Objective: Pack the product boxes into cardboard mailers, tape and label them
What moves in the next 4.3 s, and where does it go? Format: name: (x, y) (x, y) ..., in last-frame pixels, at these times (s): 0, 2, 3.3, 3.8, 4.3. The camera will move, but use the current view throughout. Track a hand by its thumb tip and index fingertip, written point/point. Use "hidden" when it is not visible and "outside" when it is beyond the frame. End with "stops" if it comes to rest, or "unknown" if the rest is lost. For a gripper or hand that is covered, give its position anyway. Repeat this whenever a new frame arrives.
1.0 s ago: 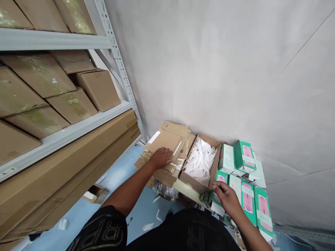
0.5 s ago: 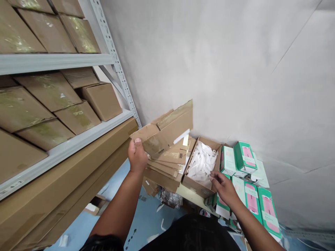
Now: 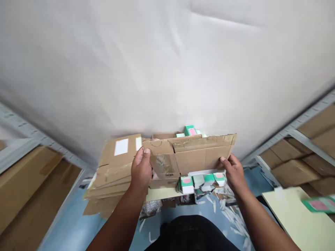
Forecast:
brown cardboard mailer box: (187, 158) outside outside outside outside
left hand: (147, 148)/(149, 145) outside outside outside outside

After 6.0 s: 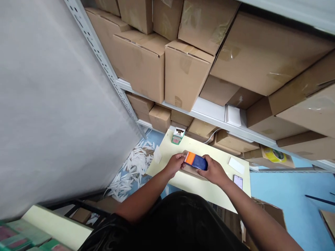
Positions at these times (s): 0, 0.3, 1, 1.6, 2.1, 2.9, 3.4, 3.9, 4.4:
brown cardboard mailer box: (193, 171) (197, 173) (194, 176) (194, 176) (198, 179) (201, 174) (204, 174) stops
orange and blue tape dispenser: (195, 161) (195, 160) (196, 164) (197, 168) (197, 169) (212, 173) (249, 189) (229, 182) (225, 188)
left hand: (188, 155)/(186, 160) (186, 155)/(185, 160) (179, 157)/(179, 158) (178, 166)/(180, 169) (189, 182)/(190, 158) (186, 183)/(193, 159) (185, 181)/(193, 165) stops
right hand: (198, 170)/(201, 159) (198, 168)/(200, 160) (200, 172)/(201, 162) (200, 176)/(202, 165) (199, 178)/(200, 166) (215, 182)/(214, 169) (250, 196)/(247, 182) (232, 189)/(231, 179) (218, 183)/(223, 184)

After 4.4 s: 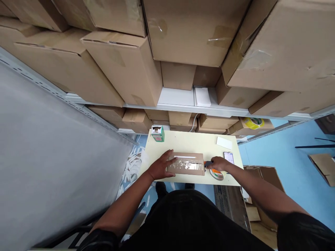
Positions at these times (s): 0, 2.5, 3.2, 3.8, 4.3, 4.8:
brown cardboard mailer box: (186, 164) (183, 163) (179, 168) (183, 175) outside hidden
orange and blue tape dispenser: (214, 169) (210, 163) stops
left hand: (173, 176)/(177, 159) (165, 165)/(166, 162) (164, 169)/(167, 160) (164, 184)/(160, 178) outside unknown
right hand: (207, 167)/(212, 166) (200, 168)/(199, 164) (198, 169)/(197, 166) (199, 166)/(196, 160) (153, 237)/(149, 215) outside

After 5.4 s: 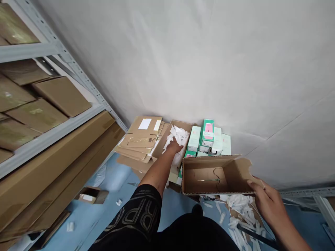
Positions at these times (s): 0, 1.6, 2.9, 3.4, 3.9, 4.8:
brown cardboard mailer box: (216, 176) (225, 189) outside outside hidden hidden
bunch of white paper strips: (172, 141) (210, 181) outside outside outside hidden
left hand: (182, 148)/(173, 139) (200, 162)/(205, 150) outside outside outside outside
right hand: (249, 181)/(242, 178) (270, 226)/(259, 228) unknown

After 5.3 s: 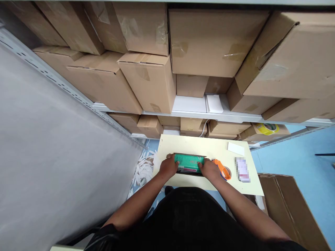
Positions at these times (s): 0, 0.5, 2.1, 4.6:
brown cardboard mailer box: (189, 167) (188, 167) outside hidden
green and pink product box: (189, 163) (189, 163) (140, 230) outside
left hand: (177, 162)/(175, 155) (178, 167)/(177, 161) outside unknown
right hand: (200, 162)/(204, 163) (200, 165)/(203, 163) (161, 204)/(162, 203) outside

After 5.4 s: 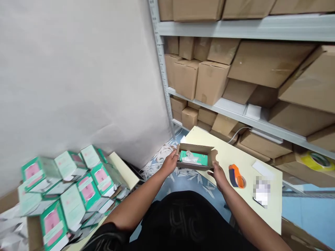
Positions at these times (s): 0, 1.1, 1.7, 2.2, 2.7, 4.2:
brown cardboard mailer box: (195, 158) (211, 148) (211, 146) (211, 148) (212, 148) (207, 150)
orange and blue tape dispenser: (237, 176) (237, 176) (237, 176) (237, 176) (233, 173) (209, 148)
green and pink product box: (194, 158) (209, 145) (213, 144) (213, 144) hidden hidden
bunch of white paper strips: (188, 158) (207, 145) (209, 143) hidden hidden hidden
left hand: (177, 154)/(179, 149) (199, 148)/(202, 138) (202, 142)/(205, 136) (202, 144)/(208, 140) (202, 148)/(206, 145) (202, 140)/(202, 143)
right hand: (212, 162)/(208, 161) (223, 159)/(225, 156) (220, 155)/(220, 154) (219, 154)/(221, 154) (231, 172)/(233, 171) (211, 143)/(214, 145)

